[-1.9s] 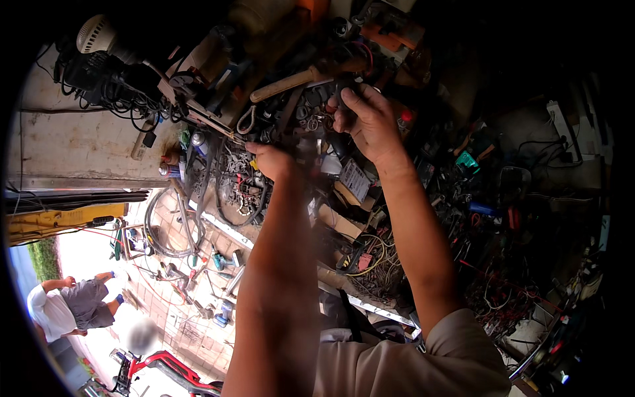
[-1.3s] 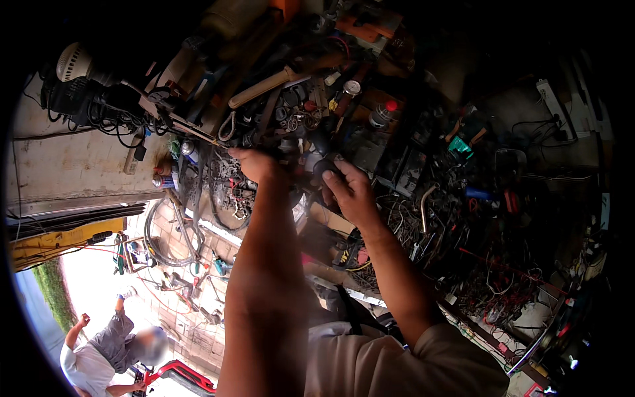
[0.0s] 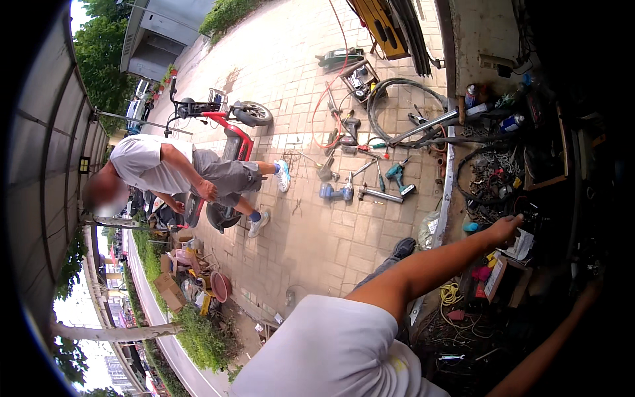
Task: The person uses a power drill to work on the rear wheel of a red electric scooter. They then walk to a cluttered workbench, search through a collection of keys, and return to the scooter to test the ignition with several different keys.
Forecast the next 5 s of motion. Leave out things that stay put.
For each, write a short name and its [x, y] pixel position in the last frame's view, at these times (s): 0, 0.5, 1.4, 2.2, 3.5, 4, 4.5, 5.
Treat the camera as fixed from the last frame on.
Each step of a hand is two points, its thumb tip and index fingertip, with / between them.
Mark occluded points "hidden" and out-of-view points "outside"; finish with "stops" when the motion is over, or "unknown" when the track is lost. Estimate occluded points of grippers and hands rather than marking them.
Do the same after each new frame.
bunch of keys on metal rings: [591, 268] [587, 255] [283, 258] [219, 229] [189, 177] [202, 131] [214, 104] [214, 104]
left hand: [521, 215]/[521, 228] [344, 245]/[346, 251] [277, 264]/[280, 255] [212, 232]/[218, 235] [185, 179]/[189, 178] [194, 184]/[199, 186] [204, 210]/[209, 213] [197, 201]/[201, 203]
right hand: [597, 274]/[602, 265] [597, 246]/[592, 249] [298, 240]/[283, 238] [216, 220]/[222, 221] [190, 178]/[192, 179] [199, 127]/[201, 129] [213, 103]/[214, 102] [214, 105]/[215, 105]

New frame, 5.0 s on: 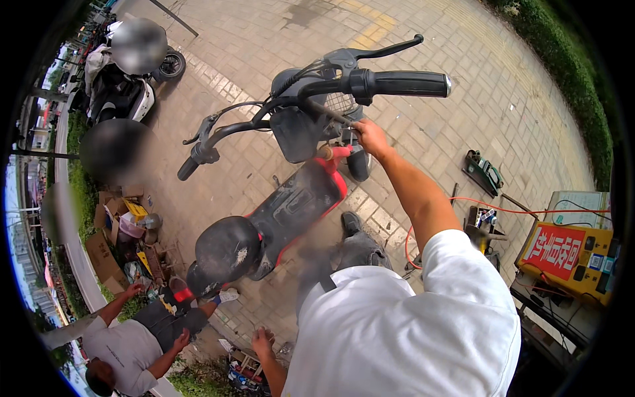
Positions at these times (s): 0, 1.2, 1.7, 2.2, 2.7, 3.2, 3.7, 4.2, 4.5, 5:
bunch of keys on metal rings: [354, 126] [278, 275] [256, 348] [260, 388] outside outside outside outside outside outside
single dark-headed key: hidden hidden [264, 361] [278, 391] outside outside outside outside outside outside
left hand: [260, 328]/[264, 328] [279, 289]/[266, 280] [267, 365]/[266, 358] [279, 394]/[280, 391] outside outside outside outside outside outside
right hand: [355, 131]/[353, 126] [282, 262]/[283, 265] [250, 345]/[252, 346] [255, 388]/[260, 385] outside outside outside outside outside outside

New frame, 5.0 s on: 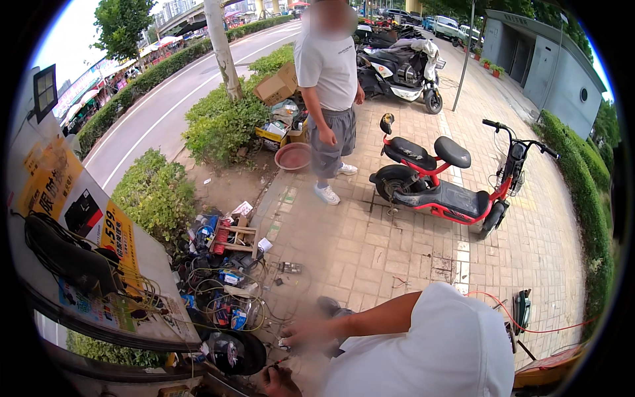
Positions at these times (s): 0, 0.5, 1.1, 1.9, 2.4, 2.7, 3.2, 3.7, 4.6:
bunch of keys on metal rings: [284, 346] [282, 359] [286, 370] [282, 365] [277, 349] [275, 344] [278, 355] [283, 365] [257, 383]
single dark-headed key: [272, 370] [281, 383] hidden hidden [300, 374] [298, 372] [296, 374] [295, 374] [291, 386]
left hand: [273, 367]/[272, 364] [279, 382]/[278, 379] [310, 371]/[299, 363] [308, 374]/[302, 367] [311, 372]/[304, 365] [306, 372]/[299, 364] [302, 371]/[297, 366] [298, 372]/[299, 368] [300, 385]/[293, 385]
right hand: [282, 342]/[284, 344] [281, 359]/[279, 359] [285, 371]/[285, 371] [279, 363]/[278, 363] [273, 347]/[273, 349] [271, 344]/[270, 347] [275, 355]/[278, 358] [280, 362]/[284, 364] [249, 378]/[253, 380]

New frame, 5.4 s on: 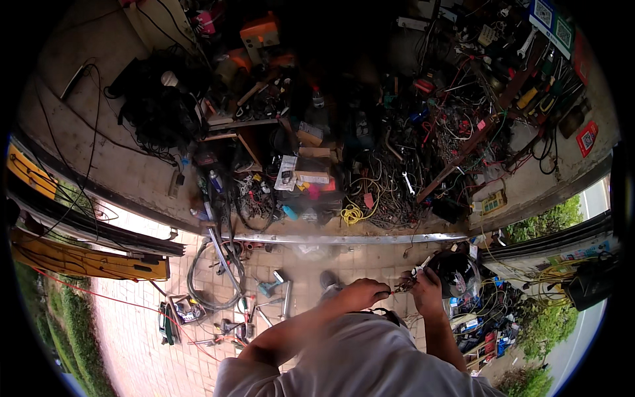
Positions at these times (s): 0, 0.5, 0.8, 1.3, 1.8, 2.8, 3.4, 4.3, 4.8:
bunch of keys on metal rings: [410, 280] [392, 199] [363, 152] [295, 90] [273, 99] [273, 99] [273, 99] [279, 102] [281, 81]
left hand: [387, 297]/[388, 291] [313, 186]/[314, 185] [237, 153]/[251, 151] [235, 129]/[253, 134] [235, 128]/[254, 135] stops
right hand: [418, 273]/[414, 274] [401, 196]/[394, 195] [367, 155]/[365, 156] [302, 90]/[297, 92] [291, 98]/[292, 98] [280, 75]/[282, 76] [289, 86]/[287, 81] [290, 109]/[286, 105] [289, 83]/[285, 85]

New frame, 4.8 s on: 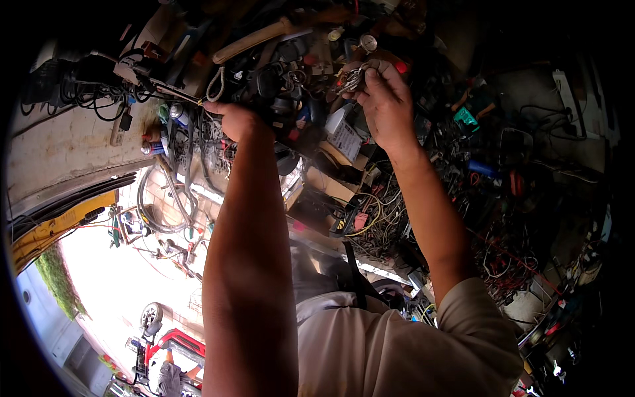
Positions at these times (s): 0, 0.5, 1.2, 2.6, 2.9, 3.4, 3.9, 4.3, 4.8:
bunch of keys on metal rings: [353, 79] [329, 131] [350, 38] [396, 91] [307, 112] stops
right hand: [368, 72]/[356, 69] [318, 126]/[319, 118] [377, 23]/[363, 32] [413, 28]/[397, 33] [314, 57]/[316, 54] [305, 91]/[302, 77] [326, 72]/[325, 56] [315, 70]/[294, 55] [305, 85]/[295, 71]

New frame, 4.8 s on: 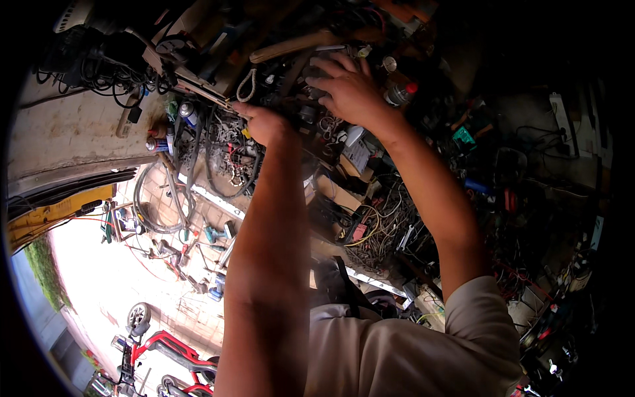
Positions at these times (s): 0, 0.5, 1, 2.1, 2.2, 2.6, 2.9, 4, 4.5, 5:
black key fob: hidden hidden hidden hidden hidden hidden [309, 93] [220, 312] [211, 388] [154, 365]
left hand: [232, 103]/[271, 116] [234, 101]/[269, 114] [299, 257]/[300, 234] [240, 339]/[241, 336] [241, 343]/[242, 340] [274, 379]/[277, 377] [279, 370]/[283, 367] [238, 370]/[236, 364] [213, 396]/[213, 393] [204, 391]/[207, 389]
right hand: [328, 97]/[321, 83] [391, 131]/[394, 113] [326, 252]/[312, 252] [327, 190]/[329, 184] [321, 164]/[322, 160] [301, 111]/[281, 104] [319, 105]/[314, 99] [224, 317]/[218, 309] [213, 390]/[210, 386] [156, 367]/[155, 364]

